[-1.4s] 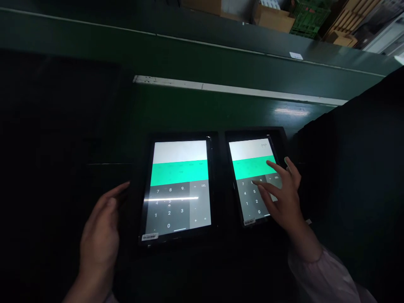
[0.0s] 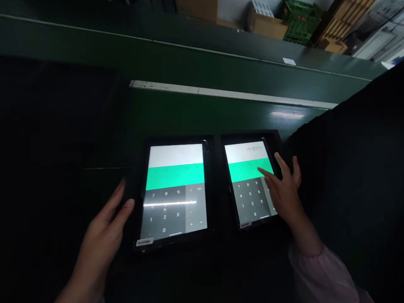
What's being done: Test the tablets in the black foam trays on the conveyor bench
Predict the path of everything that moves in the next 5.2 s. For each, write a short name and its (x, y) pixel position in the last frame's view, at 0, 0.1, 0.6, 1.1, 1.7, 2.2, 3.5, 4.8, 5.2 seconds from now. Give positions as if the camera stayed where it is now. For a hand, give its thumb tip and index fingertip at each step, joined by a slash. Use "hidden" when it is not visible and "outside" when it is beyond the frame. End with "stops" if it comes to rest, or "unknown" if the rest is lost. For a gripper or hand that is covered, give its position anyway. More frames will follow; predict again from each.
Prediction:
left hand: (134, 195)/(125, 183) (141, 194)/(134, 182) (138, 187)/(144, 171) (156, 178)/(150, 161) (168, 191)/(150, 166) (171, 192)/(149, 166) (151, 186)/(147, 169) (138, 176)/(129, 165) (132, 178)/(128, 166)
right hand: (269, 177)/(260, 170) (272, 176)/(262, 169) (206, 188)/(198, 177) (206, 186)/(198, 177) (188, 204)/(175, 198) (200, 193)/(191, 189) (223, 178)/(214, 171) (274, 183)/(267, 194) (243, 182)/(238, 176)

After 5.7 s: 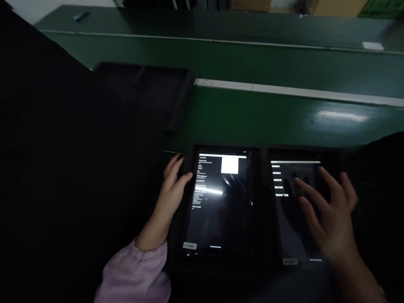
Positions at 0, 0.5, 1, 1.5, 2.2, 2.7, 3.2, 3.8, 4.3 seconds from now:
left hand: (189, 171)/(187, 157) (189, 171)/(187, 157) (190, 172)/(187, 157) (191, 172)/(187, 157) (192, 171)/(187, 156) (191, 171)/(188, 157) (192, 172)/(188, 157) (204, 179)/(188, 155) (193, 166)/(188, 154)
right hand: (300, 198)/(294, 182) (316, 196)/(304, 191) (319, 197)/(305, 193) (320, 197)/(304, 194) (313, 201)/(295, 193) (295, 213)/(278, 200) (320, 204)/(296, 197) (325, 197)/(303, 187) (304, 185)/(292, 175)

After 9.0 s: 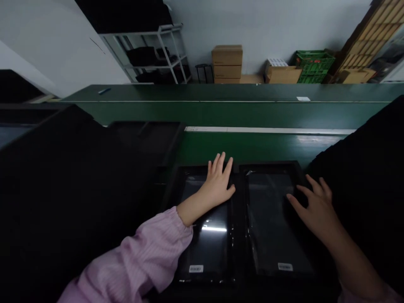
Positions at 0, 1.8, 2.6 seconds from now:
black foam tray holding two tablets: (240, 223) (239, 211) (243, 210)
left hand: (233, 186)/(232, 159) (177, 200)/(172, 191) (169, 192)/(173, 186)
right hand: (286, 192)/(291, 188) (305, 190)/(306, 186) (294, 207)/(285, 194)

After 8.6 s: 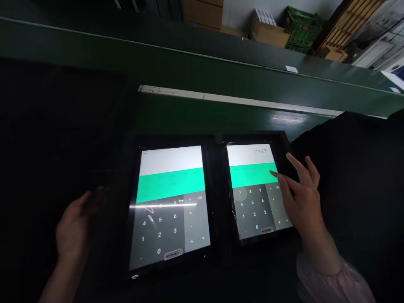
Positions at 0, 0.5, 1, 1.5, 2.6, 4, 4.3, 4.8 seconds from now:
black foam tray holding two tablets: (220, 199) (217, 200) (211, 200) (210, 200) (211, 198) (219, 207) stops
right hand: (277, 180)/(267, 175) (270, 183)/(258, 176) (189, 194)/(184, 186) (195, 191)/(189, 187) (190, 193)/(183, 187) (295, 180)/(294, 166) (256, 178)/(248, 171) (257, 180)/(247, 170)

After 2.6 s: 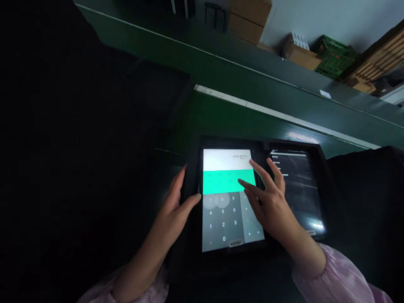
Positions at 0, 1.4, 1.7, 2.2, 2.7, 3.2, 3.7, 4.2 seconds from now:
black foam tray holding two tablets: (265, 197) (267, 208) (264, 207) (264, 207) (264, 208) (263, 208) (266, 207) (266, 206)
left hand: (197, 187)/(186, 164) (202, 172)/(196, 152) (209, 162)/(198, 145) (207, 163)/(197, 146) (202, 160)/(194, 147) (202, 161)/(194, 148) (201, 164)/(193, 148) (202, 168)/(194, 148)
right hand: (249, 188)/(238, 182) (341, 198)/(335, 186) (311, 188)/(297, 181) (309, 190)/(295, 180) (325, 187)/(305, 181) (312, 191)/(294, 187) (293, 200)/(281, 198) (310, 191)/(295, 194)

